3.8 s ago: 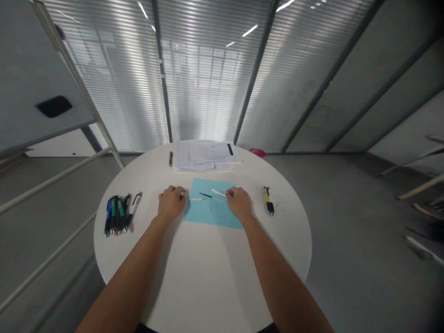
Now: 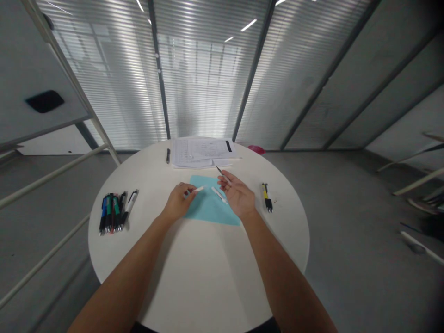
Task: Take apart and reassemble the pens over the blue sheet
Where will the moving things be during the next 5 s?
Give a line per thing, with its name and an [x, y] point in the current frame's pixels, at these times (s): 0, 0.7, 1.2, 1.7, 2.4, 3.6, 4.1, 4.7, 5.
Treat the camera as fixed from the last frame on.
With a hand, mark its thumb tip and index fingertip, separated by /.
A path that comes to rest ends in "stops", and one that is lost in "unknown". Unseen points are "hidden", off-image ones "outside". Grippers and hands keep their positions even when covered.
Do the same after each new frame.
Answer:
thin ink refill: [223, 176] [219, 183] [217, 185] stops
right hand: [231, 182]/[222, 173] [229, 176]/[225, 179] [224, 179]/[221, 180] [220, 183]/[215, 184] [216, 185]/[211, 187] [214, 188]/[207, 188] [224, 179]/[212, 184] stops

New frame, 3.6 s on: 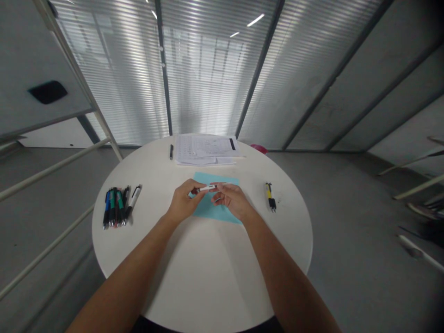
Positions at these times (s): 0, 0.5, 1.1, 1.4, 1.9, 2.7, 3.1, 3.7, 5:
white pen upper barrel: hidden hidden hidden hidden [220, 191] [246, 175] [241, 175] [240, 176] [229, 182]
thin ink refill: [218, 185] [220, 186] [217, 187] [218, 184] [212, 178] [213, 177] [217, 180] [219, 184] [217, 186]
right hand: [218, 186]/[211, 186] [229, 177]/[216, 182] [226, 179]/[215, 179] [227, 178]/[215, 179] [221, 193]/[220, 191] [238, 176]/[237, 172] [241, 170]/[236, 177] [241, 171]/[236, 177] [219, 184]/[219, 183]

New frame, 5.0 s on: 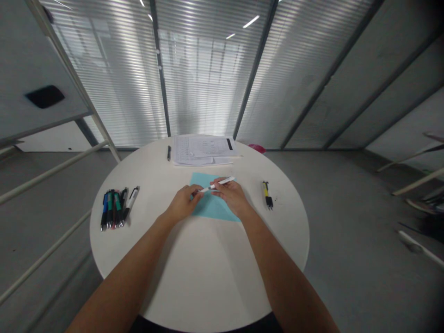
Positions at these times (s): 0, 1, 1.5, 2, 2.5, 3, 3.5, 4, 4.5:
right hand: [215, 184]/[215, 182] [225, 179]/[226, 176] [226, 179]/[223, 181] [226, 181]/[222, 183] [223, 183]/[220, 183] [222, 178]/[221, 187] [220, 185]/[219, 184] [221, 185]/[217, 183] [222, 184]/[221, 182]

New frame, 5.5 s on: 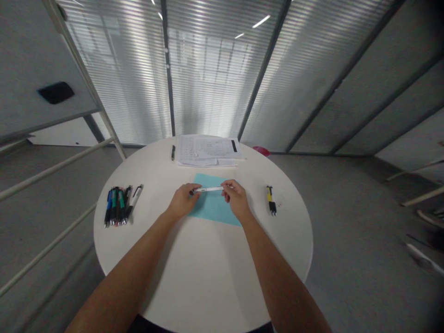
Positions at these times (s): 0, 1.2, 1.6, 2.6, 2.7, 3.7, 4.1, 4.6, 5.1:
white pen: [212, 189] [211, 186] [212, 186] [215, 186] [217, 187] [235, 192] [235, 192] [238, 193] [238, 180]
left hand: [200, 193]/[202, 187] [195, 182]/[194, 185] [197, 184]/[196, 185] [203, 190]/[201, 188] [205, 193]/[203, 190] [197, 195]/[199, 196] stops
right hand: [225, 185]/[222, 186] [223, 183]/[220, 184] [224, 180]/[222, 193] [236, 176]/[225, 180] [240, 175]/[231, 182] [254, 180]/[254, 181] [254, 181]/[253, 181] [245, 180]/[248, 173] [236, 177]/[233, 178]

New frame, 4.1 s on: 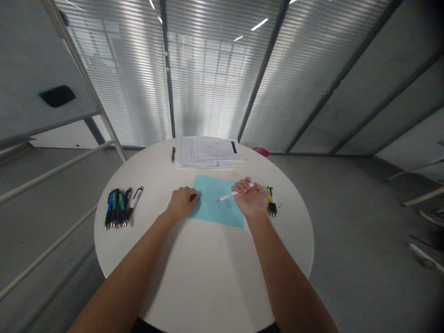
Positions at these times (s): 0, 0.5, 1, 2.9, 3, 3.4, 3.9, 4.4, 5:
white pen: [235, 193] [238, 195] [238, 182] [236, 192] [239, 191] [247, 190] [246, 188] [243, 190] [237, 186]
right hand: [254, 182]/[253, 182] [245, 181]/[248, 174] [235, 178]/[233, 179] [228, 190]/[224, 196] [230, 189]/[225, 196] [241, 187]/[240, 179] [262, 177]/[248, 191] [261, 177]/[251, 193] [237, 189]/[235, 183]

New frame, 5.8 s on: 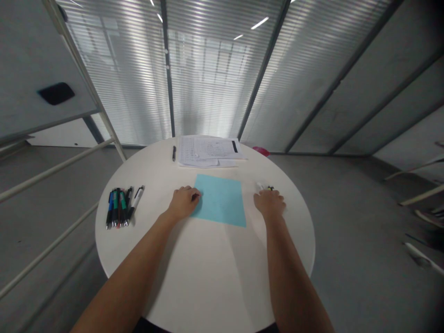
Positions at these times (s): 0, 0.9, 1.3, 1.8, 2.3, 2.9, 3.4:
white pen: [261, 186] [266, 195] [269, 199] stops
white pen with black grip: [136, 202] [136, 202] [136, 202] [136, 202] [137, 205] [139, 209] [149, 212]
green pen with black grip: [124, 206] [124, 206] [124, 206] [124, 206] [124, 206] [127, 208] [135, 208]
left hand: [198, 196]/[200, 197] [199, 196]/[200, 196] [191, 191]/[193, 190] [171, 187]/[168, 187] [171, 186]/[167, 187] [168, 186]/[165, 181] [171, 185]/[176, 182]
right hand: [259, 195]/[262, 195] [251, 188]/[250, 186] [224, 194]/[221, 197] stops

